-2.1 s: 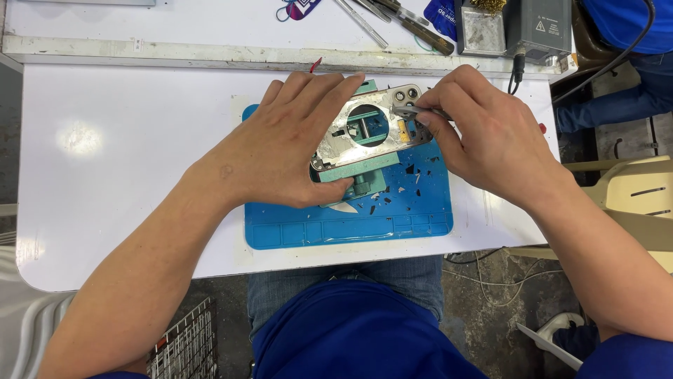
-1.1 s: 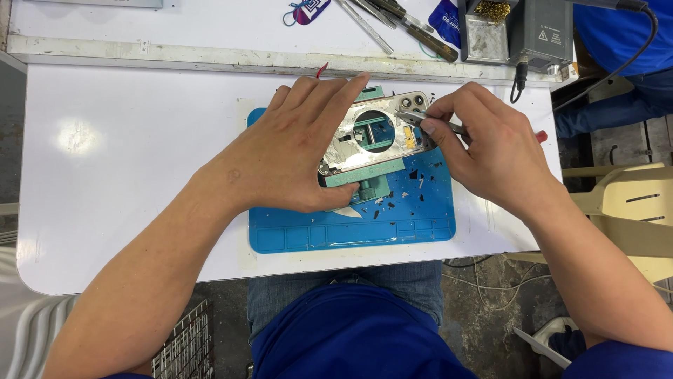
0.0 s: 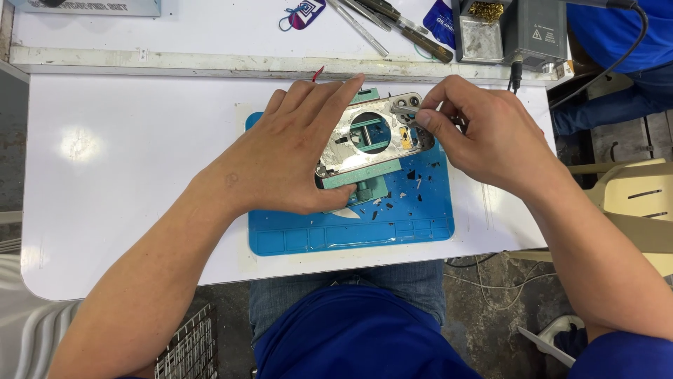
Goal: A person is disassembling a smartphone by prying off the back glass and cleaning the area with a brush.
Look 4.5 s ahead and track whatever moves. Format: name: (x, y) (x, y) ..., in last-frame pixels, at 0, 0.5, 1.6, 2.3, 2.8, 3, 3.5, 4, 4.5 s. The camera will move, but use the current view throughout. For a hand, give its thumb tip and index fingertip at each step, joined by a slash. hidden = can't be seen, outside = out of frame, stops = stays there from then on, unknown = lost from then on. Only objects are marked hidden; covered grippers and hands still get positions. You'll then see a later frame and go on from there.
silver craft knife: (426, 114) (414, 112) (421, 97) (438, 107) (429, 111) (422, 110) (410, 104) (426, 96) (431, 78)
right hand: (425, 117)/(427, 112) (421, 116)/(435, 111) (415, 109)/(426, 96) (413, 111)/(425, 105) (408, 110)/(424, 108) (408, 113)/(424, 107) (404, 110)/(429, 110) (417, 98)/(429, 104) (433, 72)/(444, 93)

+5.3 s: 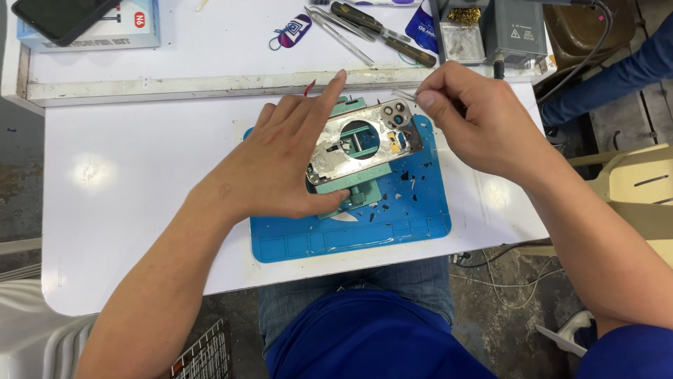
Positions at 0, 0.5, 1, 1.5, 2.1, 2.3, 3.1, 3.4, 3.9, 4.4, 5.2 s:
silver craft knife: (414, 98) (413, 68) (385, 52) (389, 57) stops
dark-handled scraper knife: (405, 47) (405, 47) (396, 38) (449, 108) (406, 130) (401, 126) (390, 126) stops
left hand: (345, 198)/(342, 75) (345, 196)/(343, 77) (346, 197)/(342, 79) (339, 199)/(332, 82) (333, 205)/(313, 105) (333, 206)/(319, 95) (332, 205)/(315, 92) (334, 205)/(312, 105) stops
right hand: (427, 94)/(428, 106) (423, 70)/(419, 65) (399, 43)/(405, 35) (433, 108)/(424, 96) (421, 135)/(404, 122) (423, 136)/(402, 121) (430, 143)/(399, 122) (416, 147)/(400, 128) (420, 144)/(403, 124) (427, 141)/(401, 122) (437, 144)/(401, 121)

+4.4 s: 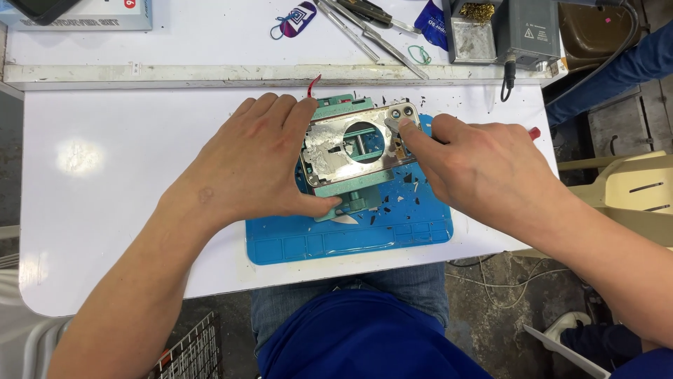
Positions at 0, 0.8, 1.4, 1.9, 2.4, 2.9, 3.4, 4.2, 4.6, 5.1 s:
dark-handled scraper knife: (395, 126) (396, 124) (402, 119) (400, 113) (405, 120) (398, 120) (397, 123) (444, 138) (427, 146) (449, 167)
left hand: (337, 208)/(315, 107) (334, 207)/(313, 106) (336, 206)/(310, 105) (335, 208)/(313, 108) (333, 211)/(313, 106) (337, 209)/(310, 109) (337, 209)/(312, 106) (330, 210)/(319, 101) (330, 211)/(316, 110) (357, 206)/(311, 109)
right hand: (434, 145)/(407, 124) (443, 148)/(407, 123) (429, 138)/(412, 118) (435, 128)/(409, 113) (460, 128)/(406, 117) (426, 138)/(408, 119) (429, 138)/(411, 125) (439, 147)/(431, 135) (440, 156)/(434, 142) (437, 166)/(443, 151)

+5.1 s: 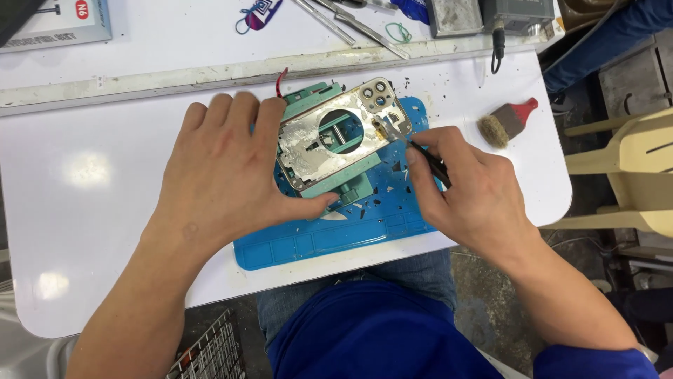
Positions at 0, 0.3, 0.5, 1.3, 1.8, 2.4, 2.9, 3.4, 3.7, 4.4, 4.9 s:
dark-handled scraper knife: (424, 156) (405, 147) (404, 150) (390, 149) (390, 145) (383, 134) (387, 138) (395, 147) (398, 143) (387, 136) (371, 121)
left hand: (335, 205)/(273, 108) (335, 202)/(288, 101) (334, 202)/(290, 99) (327, 204)/(290, 100) (328, 205)/(288, 97) (326, 205)/(290, 99) (327, 203)/(287, 96) (330, 202)/(286, 98) (327, 201)/(289, 96) (336, 199)/(284, 101) (337, 196)/(281, 94)
right hand: (414, 155)/(418, 138) (411, 153)/(407, 140) (404, 157)/(401, 142) (392, 159)/(391, 148) (394, 156)/(391, 146) (400, 156)/(390, 149) (396, 154)/(394, 147) (400, 154)/(394, 143) (401, 150)/(397, 139) (392, 147)/(392, 140) (385, 139)/(386, 143)

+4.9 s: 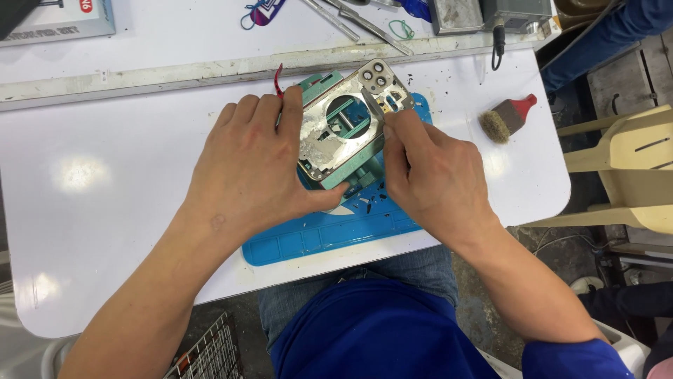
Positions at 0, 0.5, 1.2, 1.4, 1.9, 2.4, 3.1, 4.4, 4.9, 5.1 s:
dark-handled scraper knife: (380, 114) (372, 105) (444, 68) (409, 148) (366, 165) (364, 163) (361, 163) (414, 136) (468, 172) (458, 175)
left hand: (344, 189)/(290, 88) (349, 187)/(288, 93) (337, 199)/(299, 81) (333, 202)/(292, 90) (334, 203)/(270, 107) (335, 205)/(271, 112) (328, 199)/(278, 102) (319, 197)/(306, 88) (127, 13)/(138, 29) outside
right hand: (394, 132)/(394, 135) (388, 122)/(387, 120) (432, 81)/(419, 59) (401, 159)/(398, 128) (385, 180)/(372, 164) (385, 181)/(373, 167) (382, 180)/(372, 170) (422, 147)/(417, 132) (454, 145)/(454, 129) (438, 154)/(437, 140)

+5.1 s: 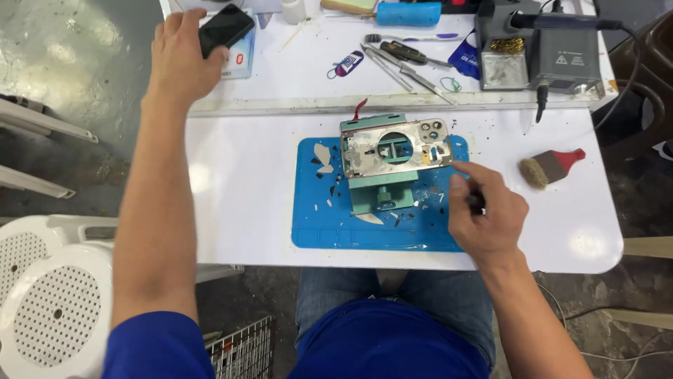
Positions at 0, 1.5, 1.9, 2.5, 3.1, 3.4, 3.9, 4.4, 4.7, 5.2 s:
dark-handled scraper knife: (475, 199) (474, 196) (476, 195) (484, 186) (422, 185) (390, 177) (387, 176) (395, 179) (390, 175) (383, 170)
right hand: (459, 179)/(459, 167) (459, 173)/(459, 163) (459, 172)/(458, 161) (471, 176)/(470, 162) (415, 185)/(414, 174) (400, 183)/(395, 177) (396, 181)/(398, 189) (403, 179)/(403, 187) (402, 178)/(403, 186) (406, 185)/(415, 197)

